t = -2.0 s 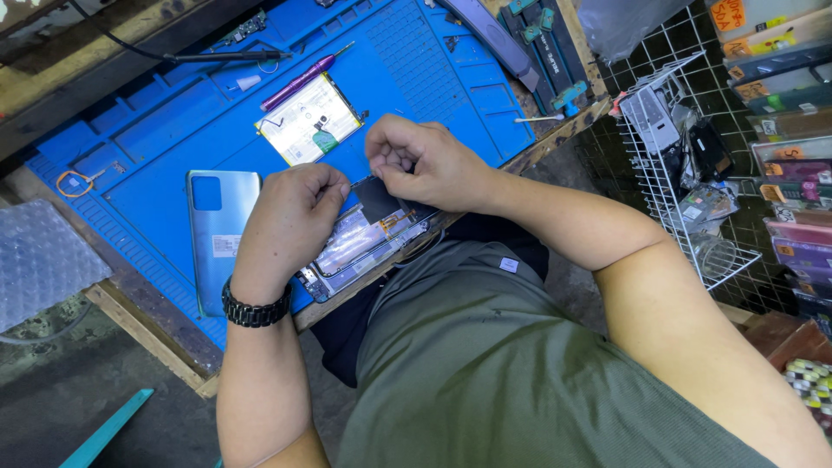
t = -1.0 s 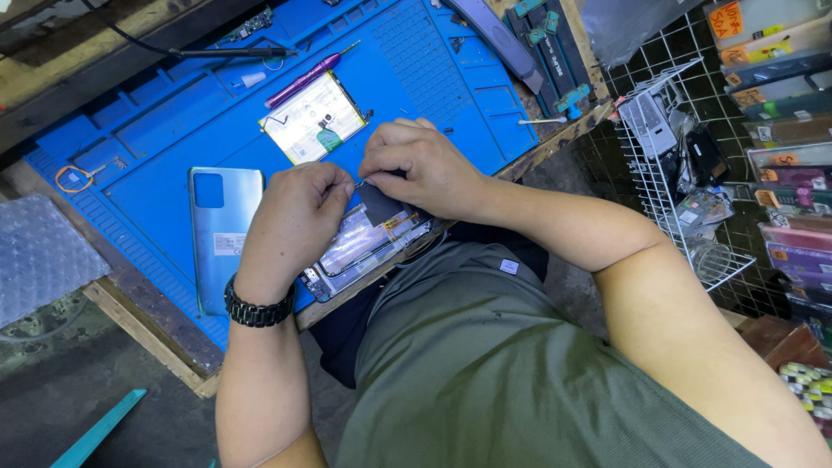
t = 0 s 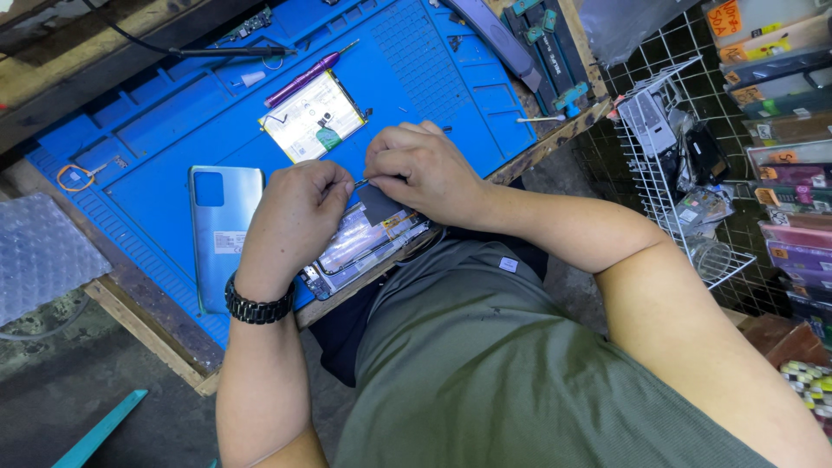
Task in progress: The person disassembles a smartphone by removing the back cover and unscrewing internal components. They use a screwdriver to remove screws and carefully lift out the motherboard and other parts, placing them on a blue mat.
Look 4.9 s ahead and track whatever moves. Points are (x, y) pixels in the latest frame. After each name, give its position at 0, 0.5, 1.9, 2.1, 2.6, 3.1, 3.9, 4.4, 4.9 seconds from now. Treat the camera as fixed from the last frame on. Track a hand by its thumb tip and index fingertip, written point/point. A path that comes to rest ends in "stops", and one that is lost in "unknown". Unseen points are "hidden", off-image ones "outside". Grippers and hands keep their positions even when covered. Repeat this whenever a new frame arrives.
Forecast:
right hand: (376, 187)/(375, 181) (373, 186)/(374, 179) (378, 184)/(376, 174) (382, 186)/(385, 175) (397, 189)/(383, 172) (374, 190)/(375, 179) (372, 190)/(371, 178) (368, 186)/(373, 174) (365, 185)/(374, 176)

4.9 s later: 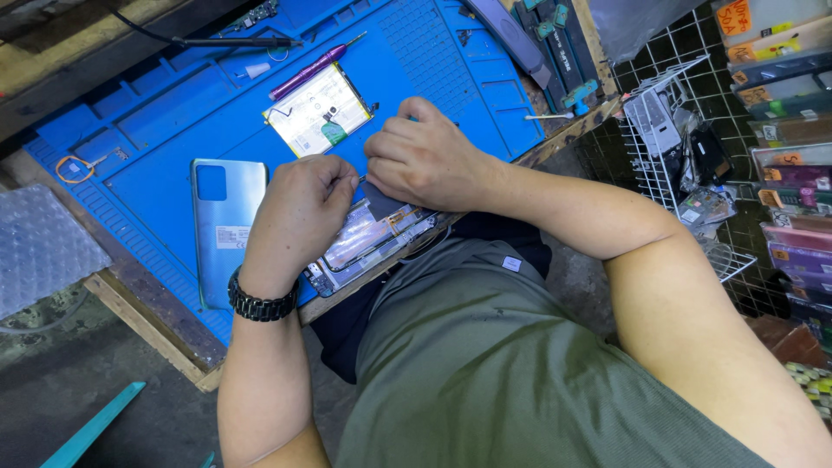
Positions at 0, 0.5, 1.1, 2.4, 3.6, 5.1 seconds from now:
right hand: (369, 178)/(379, 169) (372, 176)/(380, 168) (369, 174)/(382, 164) (412, 126)/(411, 114) (385, 168)/(383, 158) (379, 170)/(376, 158)

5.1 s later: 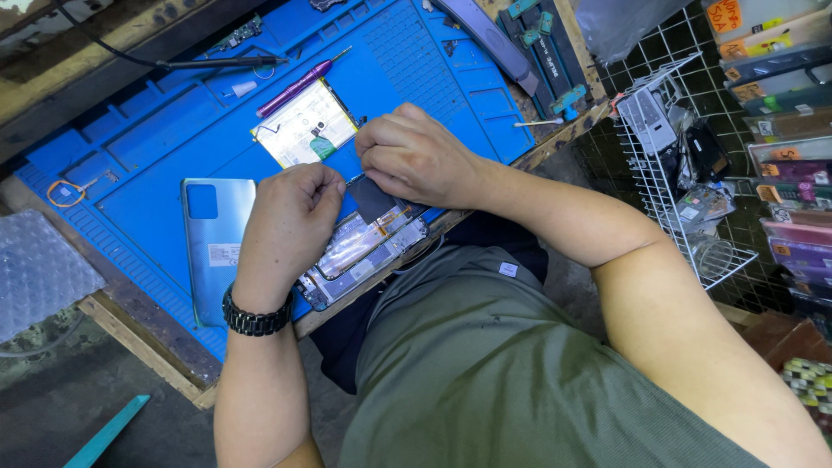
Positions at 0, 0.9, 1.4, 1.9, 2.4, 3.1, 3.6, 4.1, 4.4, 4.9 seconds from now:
black phone mid-frame with thin rim: (368, 220) (368, 220) (368, 221) (372, 219) (378, 207) (378, 226) (373, 207) (349, 184) (345, 182) (364, 200)
left hand: (342, 185)/(339, 188) (341, 186)/(340, 188) (341, 186)/(338, 189) (342, 185)/(338, 189) (340, 180)/(338, 182) (345, 202)/(345, 213) (340, 177)/(341, 185) (309, 172)/(311, 173) (309, 168)/(312, 172) (328, 178)/(329, 181)
right hand: (372, 182)/(368, 171) (371, 181)/(368, 169) (376, 176)/(369, 166) (385, 164)/(381, 152) (439, 154)/(430, 125) (466, 117)/(461, 95) (463, 165)/(456, 131) (463, 203)/(467, 190) (421, 278)/(402, 259) (440, 272)/(424, 257)

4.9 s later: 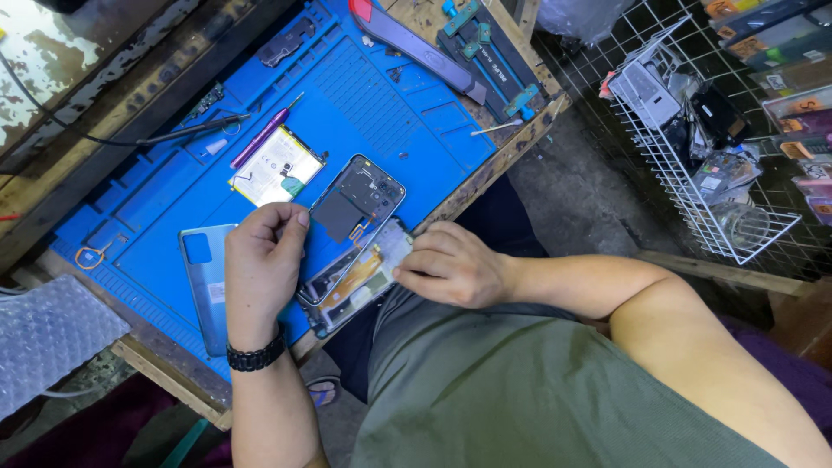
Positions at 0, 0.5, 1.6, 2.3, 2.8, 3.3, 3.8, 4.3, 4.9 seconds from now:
black phone mid-frame with thin rim: (341, 227) (351, 241) (353, 243) (356, 241) (356, 240) (358, 242) (361, 239) stops
phone display assembly with orange flex cable: (358, 277) (462, 252) (472, 198) (466, 201) (462, 203) (457, 205) stops
left hand: (303, 214)/(307, 216) (318, 230)/(317, 234) (329, 248)/(327, 242) (332, 247)/(330, 232) (333, 247)/(330, 235) (336, 241)/(330, 237) stops
right hand: (418, 283)/(398, 272) (512, 249)/(507, 247) (518, 187)/(527, 182) (513, 190)/(519, 185) (507, 192)/(515, 186) (502, 193)/(510, 188) (506, 196)/(513, 192) (502, 202)/(507, 196) (501, 202)/(505, 197)

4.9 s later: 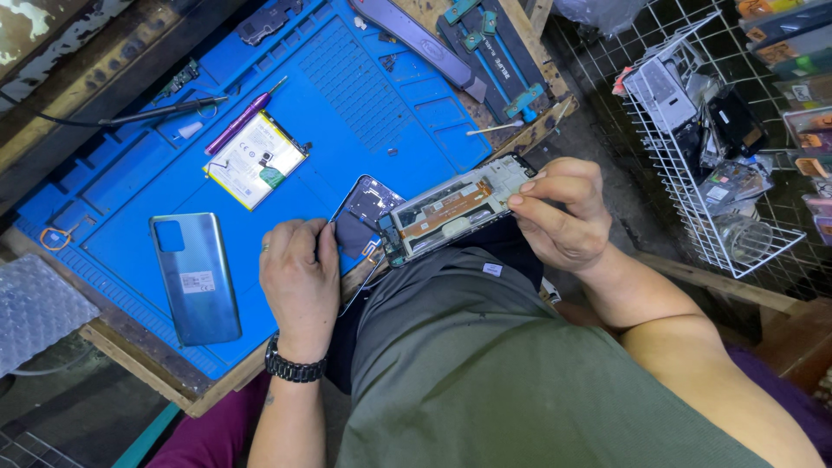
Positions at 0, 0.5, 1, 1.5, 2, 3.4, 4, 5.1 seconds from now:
phone display assembly with orange flex cable: (455, 208) (458, 205) (398, 227) (358, 257) (353, 254) (298, 251) (310, 250) (326, 248)
left hand: (331, 227)/(324, 227) (325, 231)/(316, 223) (376, 291)/(348, 264) (338, 290)/(314, 264) (338, 278)/(316, 265) (258, 310)/(329, 241) (267, 293)/(332, 243) (279, 278)/(347, 246)
right hand: (506, 202)/(511, 200) (506, 198)/(514, 195) (465, 207)/(452, 196) (385, 231)/(368, 218) (381, 219)/(360, 207) (363, 239)/(341, 210) (357, 240)/(339, 193) (359, 236)/(350, 203)

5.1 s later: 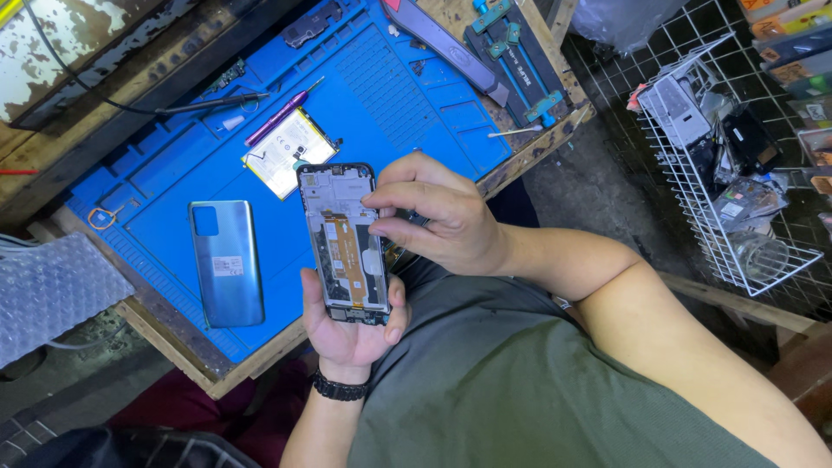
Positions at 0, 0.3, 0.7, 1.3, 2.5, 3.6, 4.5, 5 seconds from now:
phone display assembly with orange flex cable: (345, 243) (345, 243) (349, 244) (356, 247) (311, 257) (373, 237) stops
left hand: (298, 273)/(364, 244) (297, 272)/(362, 244) (303, 275)/(368, 246) (308, 288)/(388, 249) (289, 323)/(337, 258) (387, 279)/(342, 245) (385, 275)/(342, 240) (387, 280)/(344, 238)
right hand: (377, 231)/(370, 198) (371, 228)/(367, 198) (378, 227)/(373, 170) (396, 218)/(394, 189) (418, 178)/(416, 162) (415, 209)/(408, 187) (414, 219)/(406, 195) (408, 208)/(395, 160)

